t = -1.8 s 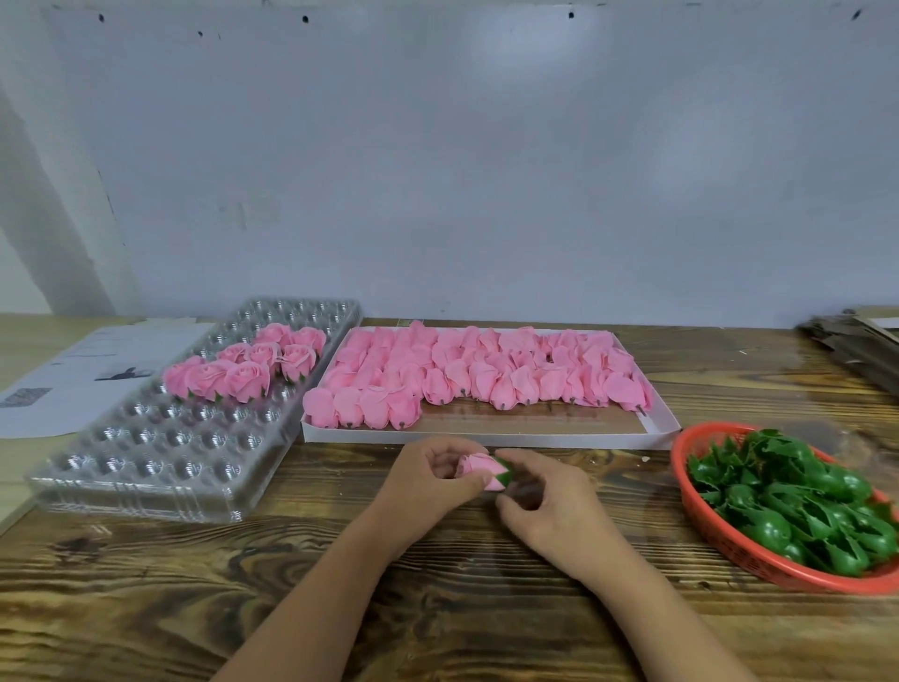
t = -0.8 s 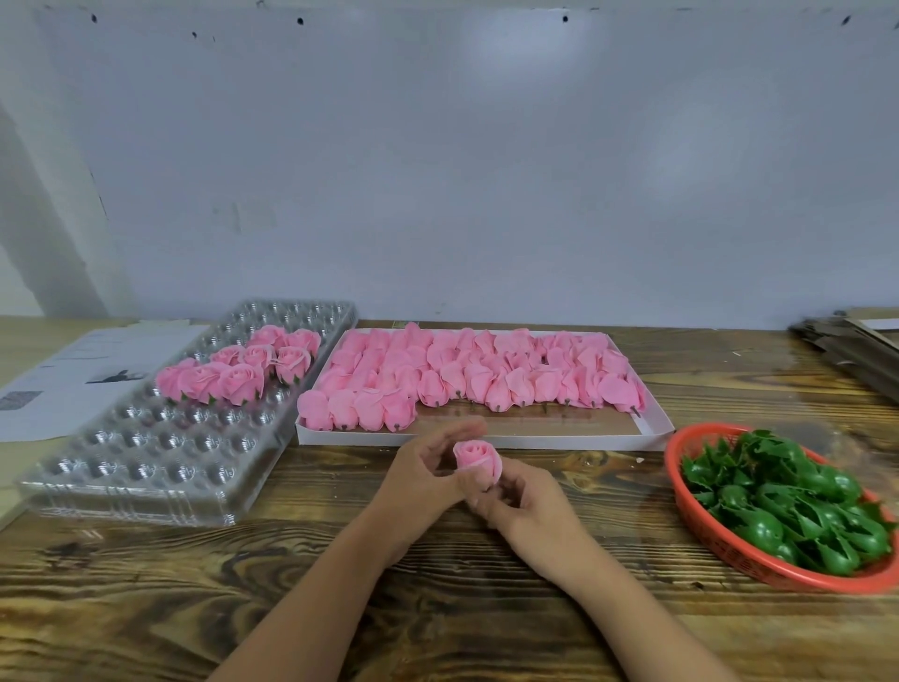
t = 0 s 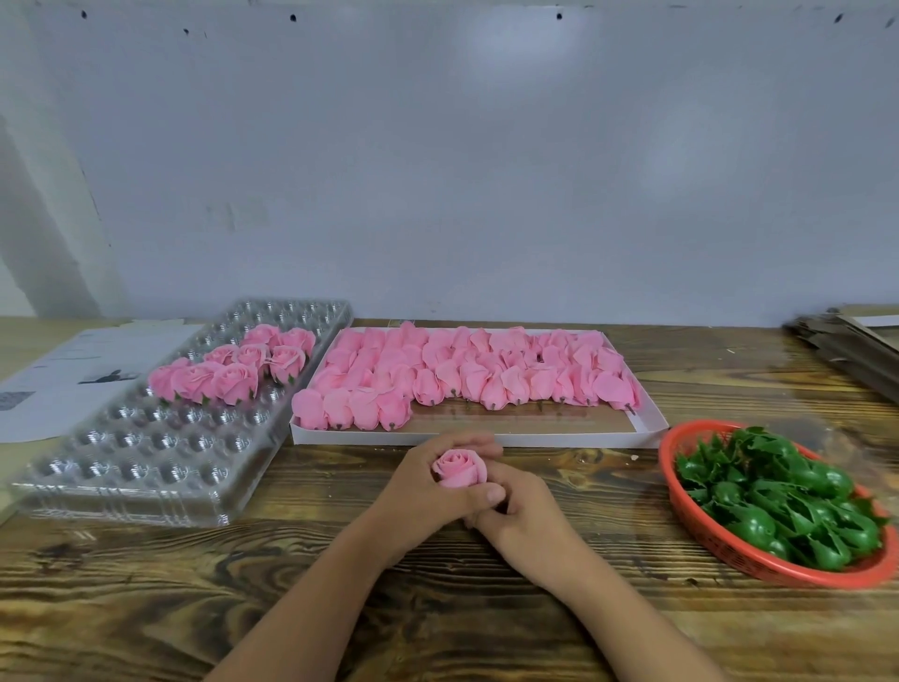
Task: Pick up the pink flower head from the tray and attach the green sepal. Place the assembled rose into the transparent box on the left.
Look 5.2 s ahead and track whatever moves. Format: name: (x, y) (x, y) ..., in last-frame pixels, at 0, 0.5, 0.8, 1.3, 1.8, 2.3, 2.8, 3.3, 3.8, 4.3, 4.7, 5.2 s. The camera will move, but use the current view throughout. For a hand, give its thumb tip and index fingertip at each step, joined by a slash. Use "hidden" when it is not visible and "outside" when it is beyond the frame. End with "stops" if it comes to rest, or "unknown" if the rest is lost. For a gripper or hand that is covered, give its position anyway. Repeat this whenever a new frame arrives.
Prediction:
pink rose with green sepal: (459, 470) (461, 488) (462, 473) (461, 471) (462, 471) (452, 478) (477, 457) (377, 375) (263, 363) (266, 377) stops
left hand: (504, 487)/(501, 439) (474, 444)/(491, 455) (489, 465)/(498, 458) (488, 448)/(493, 429) (500, 478)/(503, 443) (503, 470)/(511, 456) (496, 490)/(494, 454) (406, 395)/(392, 381) (281, 375)/(255, 361) (280, 388)/(258, 397) (281, 387)/(261, 388) (269, 400)/(255, 411)
right hand: (457, 502)/(438, 481) (449, 510)/(448, 502) (451, 505)/(450, 501) (448, 503)/(455, 473) (454, 498)/(452, 477) (447, 514)/(452, 504) (469, 489)/(464, 459) (468, 493)/(479, 442) (486, 480)/(483, 442) (487, 481)/(480, 443) stops

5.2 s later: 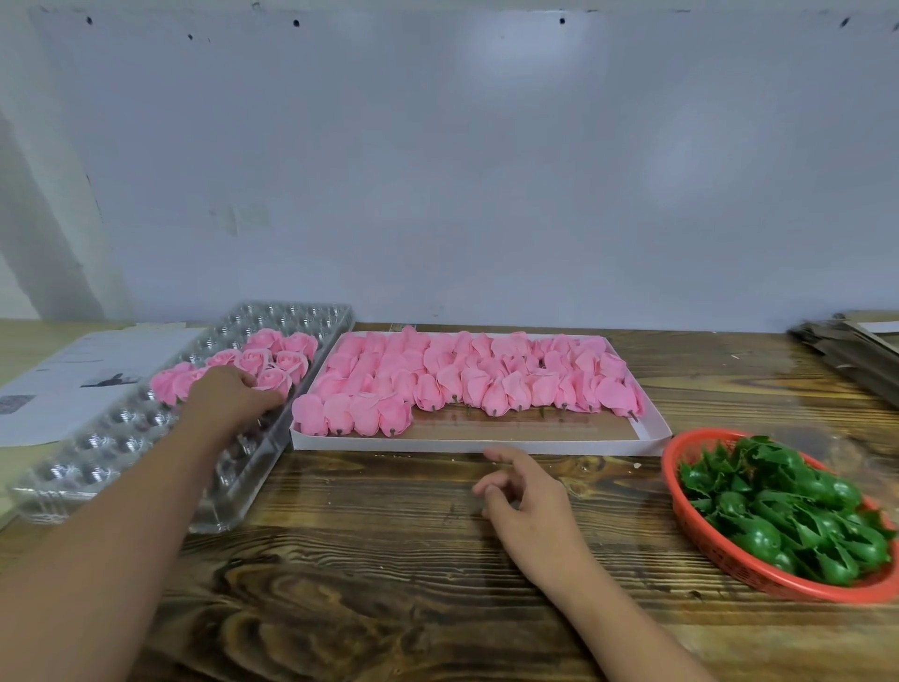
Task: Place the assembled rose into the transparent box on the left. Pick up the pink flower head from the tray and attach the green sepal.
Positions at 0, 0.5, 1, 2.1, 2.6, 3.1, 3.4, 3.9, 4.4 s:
pink flower head: (617, 397) (617, 397) (617, 397) (609, 379) (610, 387) (605, 388) (605, 388) (605, 388) (612, 397)
left hand: (269, 404)/(256, 416) (270, 408)/(258, 415) (295, 390)/(293, 386) (410, 468)/(410, 475) stops
right hand: (490, 489)/(479, 457) (489, 488)/(478, 457) (489, 490)/(476, 461) (590, 399)/(595, 406) (609, 414)/(632, 397) (618, 409)/(621, 401) (615, 408)/(617, 403) (617, 403)/(620, 399) (622, 408)/(628, 410)

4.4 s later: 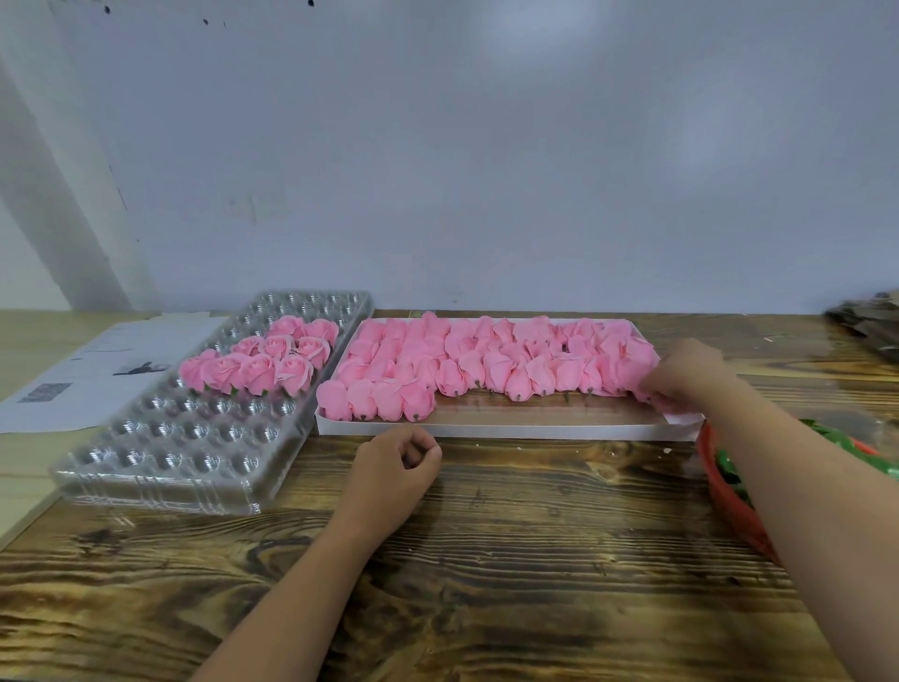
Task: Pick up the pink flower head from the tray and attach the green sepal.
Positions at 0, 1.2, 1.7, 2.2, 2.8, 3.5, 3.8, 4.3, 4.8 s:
pink flower head: (641, 381) (631, 369) (631, 367) (629, 368) (640, 368) (525, 385) (485, 414) (468, 435) (464, 433)
left hand: (438, 450)/(439, 456) (438, 449)/(439, 457) (439, 449)/(439, 456) (438, 449)/(439, 456) (437, 449)/(438, 457) (500, 427)/(498, 425) (530, 423)/(539, 428) (520, 423)/(526, 431) (507, 408)/(523, 418)
right hand: (651, 393)/(657, 394) (645, 369)/(648, 376) (641, 370)/(651, 375) (635, 368)/(645, 374) (645, 387)/(654, 380) (524, 396)/(532, 404) (493, 442)/(496, 442) (471, 475)/(475, 452) (466, 464)/(468, 451)

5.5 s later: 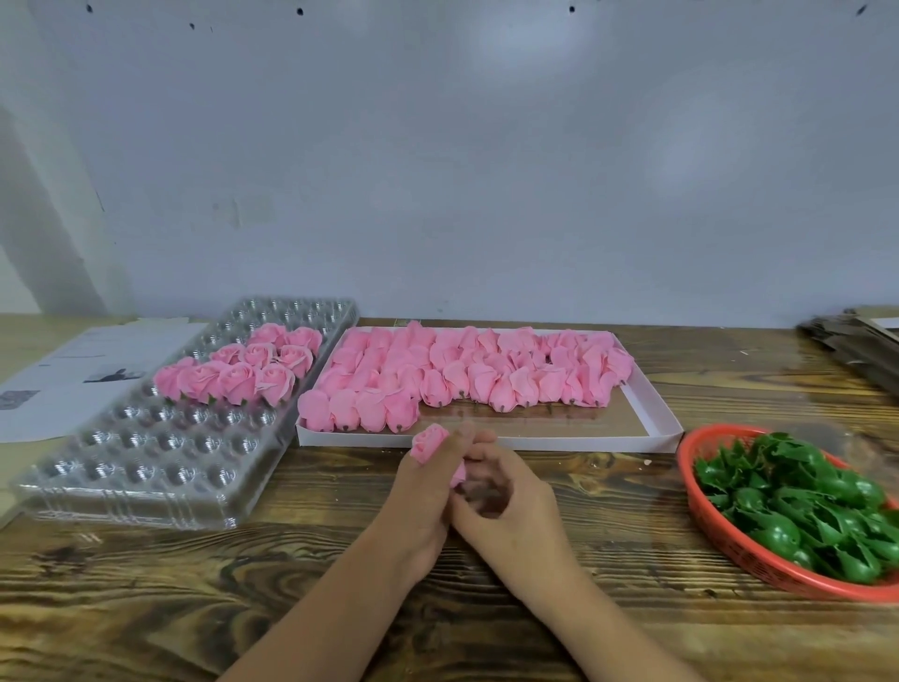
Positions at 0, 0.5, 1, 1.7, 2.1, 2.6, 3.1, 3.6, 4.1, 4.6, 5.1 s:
pink flower head: (437, 450) (442, 455) (436, 456) (440, 454) (443, 461) (440, 465) (438, 467) (439, 468) (440, 468) (439, 466) (431, 464)
left hand: (482, 423)/(496, 441) (491, 426)/(511, 437) (489, 438)/(511, 444) (483, 431)/(507, 447) (484, 425)/(510, 448) (462, 422)/(484, 438) (456, 422)/(463, 434) (456, 422)/(466, 422) (454, 422)/(463, 427) (451, 422)/(454, 437) (439, 410)/(450, 422)
right hand: (444, 494)/(451, 455) (450, 493)/(443, 483) (448, 488)/(441, 493) (450, 489)/(438, 493) (462, 475)/(445, 495) (466, 483)/(463, 490) (728, 443)/(734, 439) (746, 448)/(751, 453) (750, 400)/(787, 425) (630, 386)/(649, 376) (460, 527)/(472, 478)

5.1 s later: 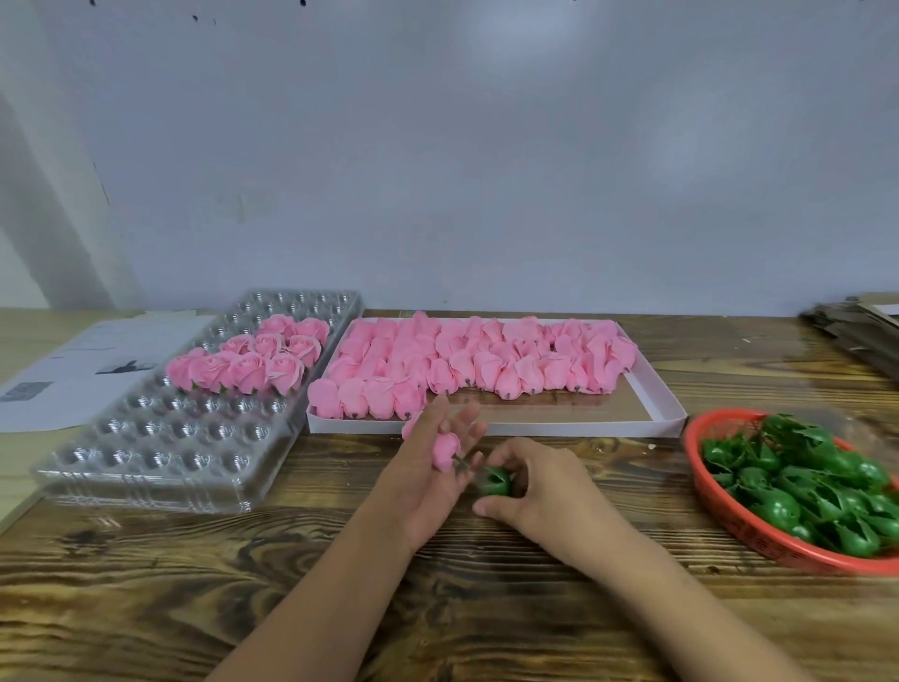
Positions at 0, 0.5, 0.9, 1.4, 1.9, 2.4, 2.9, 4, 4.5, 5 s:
green plastic sepal: (492, 482) (470, 462) (459, 458) (461, 459) (466, 458) (468, 457) (464, 458) (463, 454) (466, 452) (473, 458)
left hand: (448, 395)/(460, 407) (450, 396)/(474, 405) (447, 394)/(475, 408) (450, 396)/(456, 415) (449, 396)/(459, 417) (452, 397)/(462, 411) (450, 394)/(463, 414) (439, 392)/(452, 404) (445, 394)/(455, 411) (464, 388)/(493, 393)
right hand: (469, 509)/(481, 462) (456, 486)/(458, 439) (454, 484)/(458, 447) (457, 482)/(452, 444) (462, 481)/(461, 435) (464, 479)/(464, 435) (463, 481)/(464, 436) (472, 474)/(467, 469) (476, 467)/(461, 462) (478, 454)/(460, 467)

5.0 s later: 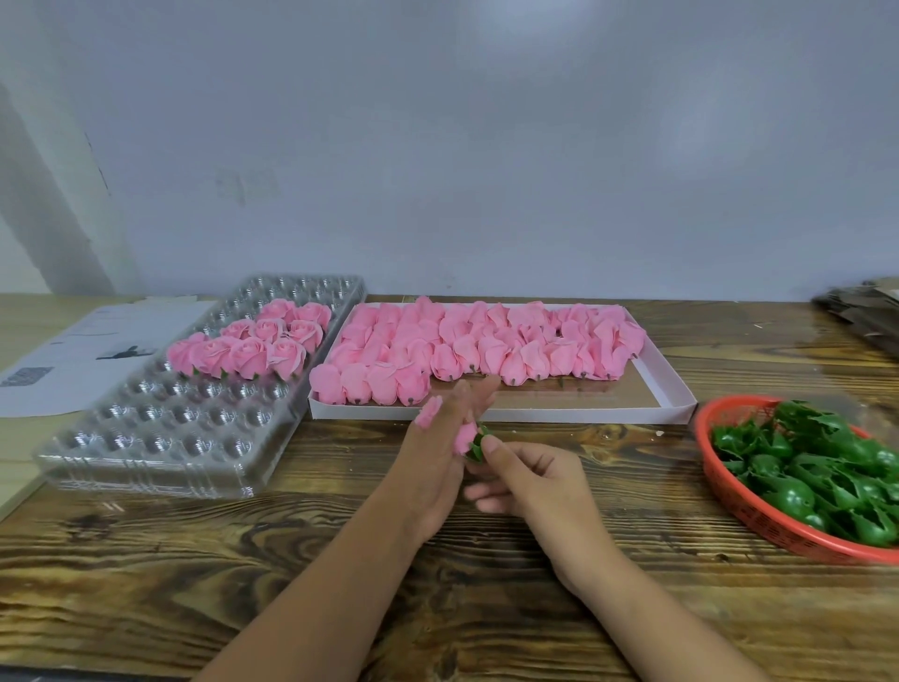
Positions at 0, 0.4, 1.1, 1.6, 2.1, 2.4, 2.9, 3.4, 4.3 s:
pink flower head: (455, 432) (459, 434) (457, 431) (455, 432) (451, 432) (455, 431) (456, 429) (456, 430) (476, 423)
green plastic sepal: (478, 444) (480, 447) (481, 445) (477, 445) (471, 447) (473, 448) (473, 443) (471, 447) (496, 434)
left hand: (469, 373)/(499, 378) (476, 379)/(503, 377) (471, 380)/(497, 365) (462, 379)/(498, 378) (455, 379)/(474, 388) (459, 385)/(480, 403) (453, 378)/(469, 412) (454, 384)/(470, 414) (476, 387)/(493, 402)
right hand: (483, 440)/(465, 453) (490, 443)/(464, 447) (487, 457)/(468, 444) (485, 456)/(469, 449) (488, 456)/(474, 454) (487, 456)/(471, 461) (488, 449)/(475, 461) (483, 457)/(471, 454) (512, 445)/(497, 453)

